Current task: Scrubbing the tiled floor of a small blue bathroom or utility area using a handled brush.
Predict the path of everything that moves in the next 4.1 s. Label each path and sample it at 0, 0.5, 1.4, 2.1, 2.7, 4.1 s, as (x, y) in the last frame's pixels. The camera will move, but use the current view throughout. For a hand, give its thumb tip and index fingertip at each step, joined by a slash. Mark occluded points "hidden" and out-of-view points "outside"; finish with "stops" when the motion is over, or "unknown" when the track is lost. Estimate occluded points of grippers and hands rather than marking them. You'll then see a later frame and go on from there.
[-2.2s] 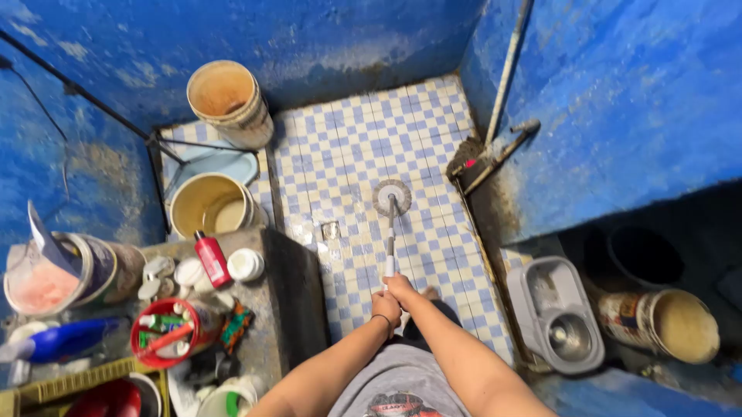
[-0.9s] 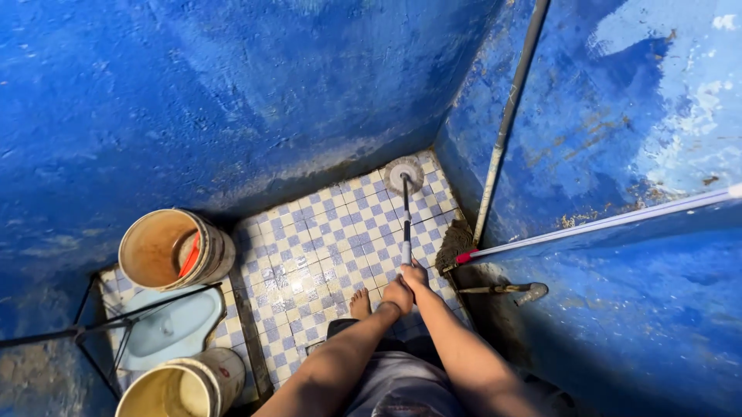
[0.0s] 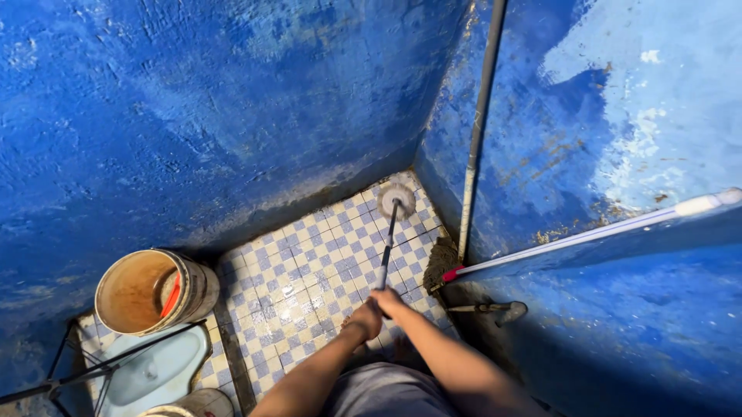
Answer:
round-headed mop with gray and white handle: (391, 233) (385, 256) (407, 250) (404, 275) (430, 282) (282, 403)
left hand: (379, 305)/(377, 308) (352, 324)/(352, 312) (387, 315)/(380, 314) (382, 363)/(372, 353) (429, 371)/(424, 364) outside
right hand: (370, 290)/(370, 291) (377, 294)/(375, 301) (378, 302)/(380, 308) (373, 344)/(377, 340) (412, 339)/(413, 341) outside

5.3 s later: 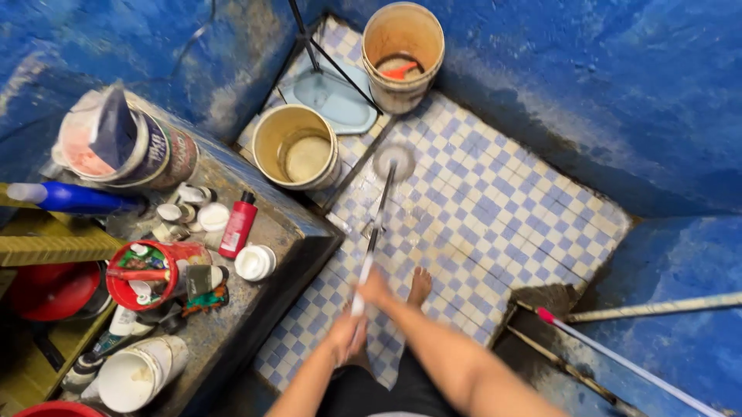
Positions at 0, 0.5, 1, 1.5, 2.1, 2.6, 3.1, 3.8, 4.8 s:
round-headed mop with gray and white handle: (380, 214) (375, 240) (384, 323) (422, 310) (399, 345) (480, 244) (508, 203) (448, 158) (512, 253)
left hand: (363, 315)/(361, 320) (388, 329)/(387, 333) outside (416, 402)/(410, 411) outside (463, 331)/(457, 335) (463, 297)/(460, 303) (422, 231)/(427, 239) (412, 292)/(406, 308)
right hand: (352, 285)/(364, 268) (370, 295)/(382, 276) (366, 409)/(378, 384) (399, 361)/(404, 353) (364, 391)/(372, 386) (444, 289)/(450, 286) (454, 260)/(478, 253) (414, 206)/(426, 202) (431, 276)/(448, 279)

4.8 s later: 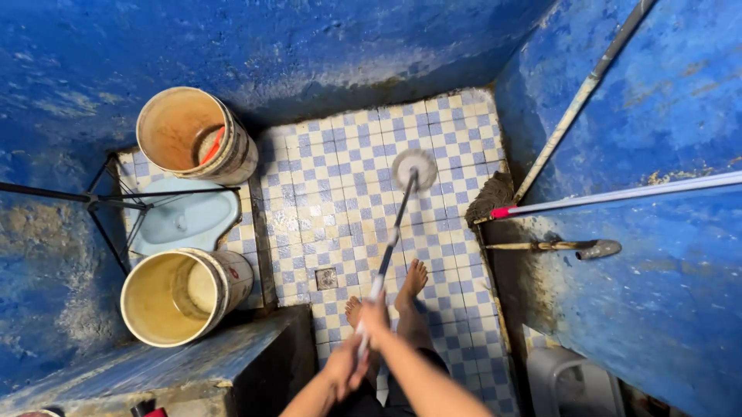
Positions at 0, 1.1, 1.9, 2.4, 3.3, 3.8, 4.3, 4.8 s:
round-headed mop with gray and white handle: (398, 225) (416, 219) (422, 226) (419, 222) (448, 222) (473, 166) (464, 139) (445, 137)
left hand: (357, 334)/(364, 352) (400, 316)/(404, 340) (393, 327)/(398, 346) (394, 331)/(402, 344) (433, 326)/(416, 319) (467, 231)/(465, 242) (459, 200)/(454, 217) (426, 200)/(416, 212)
right hand: (365, 301)/(382, 286) (394, 280)/(403, 276) (391, 295)/(413, 281) (389, 299)/(395, 286) (414, 284)/(434, 267) (442, 207)/(443, 208) (439, 178)/(439, 181) (412, 183)/(412, 184)

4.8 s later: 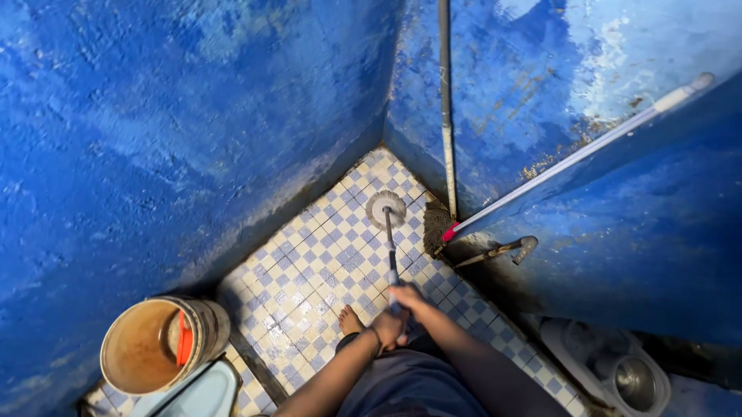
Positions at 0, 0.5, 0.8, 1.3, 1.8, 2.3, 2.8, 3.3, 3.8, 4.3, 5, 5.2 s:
round-headed mop with gray and white handle: (391, 243) (392, 225) (401, 222) (404, 221) (419, 231) (438, 251) (451, 308) (448, 315) (450, 273) (410, 230) (369, 205) (373, 234)
left hand: (407, 312)/(405, 324) (400, 294)/(402, 303) (404, 274)/(395, 273) (408, 258)/(408, 252) (435, 287)/(424, 271) (457, 319)/(441, 303) (476, 392)/(458, 371) (490, 396)/(477, 383) (488, 356)/(466, 345) (450, 287)/(427, 284) (386, 263)/(373, 255) (390, 314)/(392, 300)
right hand: (388, 289)/(388, 287) (384, 276)/(386, 269) (390, 260)/(391, 256) (396, 249)/(396, 251) (417, 269)/(416, 274) (441, 301)/(442, 303) (451, 369)/(454, 370) (453, 364)/(453, 355) (459, 341)/(457, 327) (422, 273)/(420, 269) (371, 252)/(372, 257) (373, 287)/(376, 294)

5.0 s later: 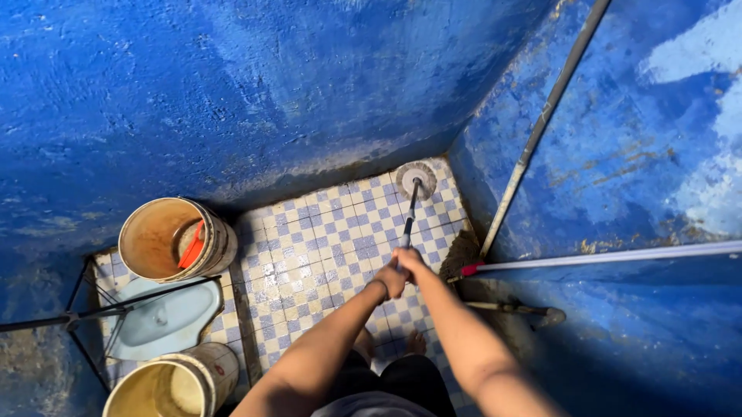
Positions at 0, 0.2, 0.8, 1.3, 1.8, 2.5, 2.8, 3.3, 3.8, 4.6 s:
round-headed mop with gray and white handle: (412, 210) (403, 240) (418, 227) (436, 229) (413, 284) (379, 360) (324, 364) outside outside outside
left hand: (404, 273)/(393, 258) (386, 323)/(393, 311) (410, 288)/(400, 276) (429, 294)/(415, 283) (422, 381)/(423, 383) outside outside outside outside outside
right hand: (392, 255)/(391, 260) (380, 289)/(380, 297) (394, 272)/(394, 278) (414, 277)/(415, 278) (402, 360)/(407, 341) outside/(407, 405) outside/(351, 410) outside outside outside

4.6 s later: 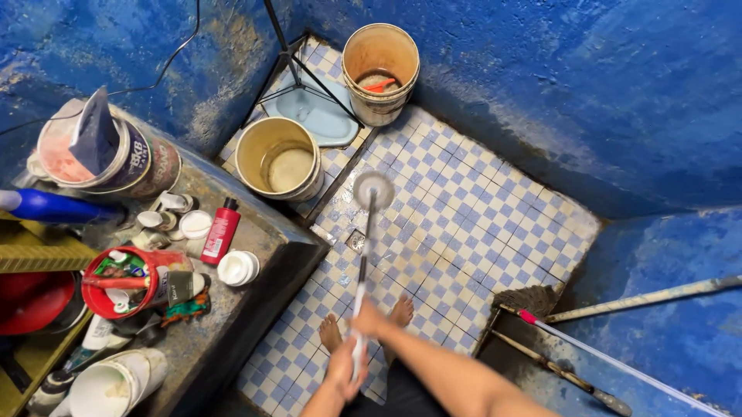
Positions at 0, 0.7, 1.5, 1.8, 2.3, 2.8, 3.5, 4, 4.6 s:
round-headed mop with gray and white handle: (365, 247) (355, 271) (374, 327) (363, 352) (388, 342) (423, 325) (411, 329) (427, 340) (451, 342)
left hand: (352, 336)/(363, 347) (357, 346)/(358, 351) (343, 395)/(347, 397) outside outside/(358, 406) (394, 390)/(395, 379) (386, 406)/(387, 401) (404, 405)/(404, 412) outside/(420, 412)
right hand: (346, 318)/(357, 298) (349, 312)/(351, 308) (345, 360)/(347, 362) (336, 386)/(340, 385) (351, 383)/(350, 376) (390, 352)/(390, 359) (380, 362)/(384, 366) (394, 373)/(394, 381) (412, 369)/(421, 362)

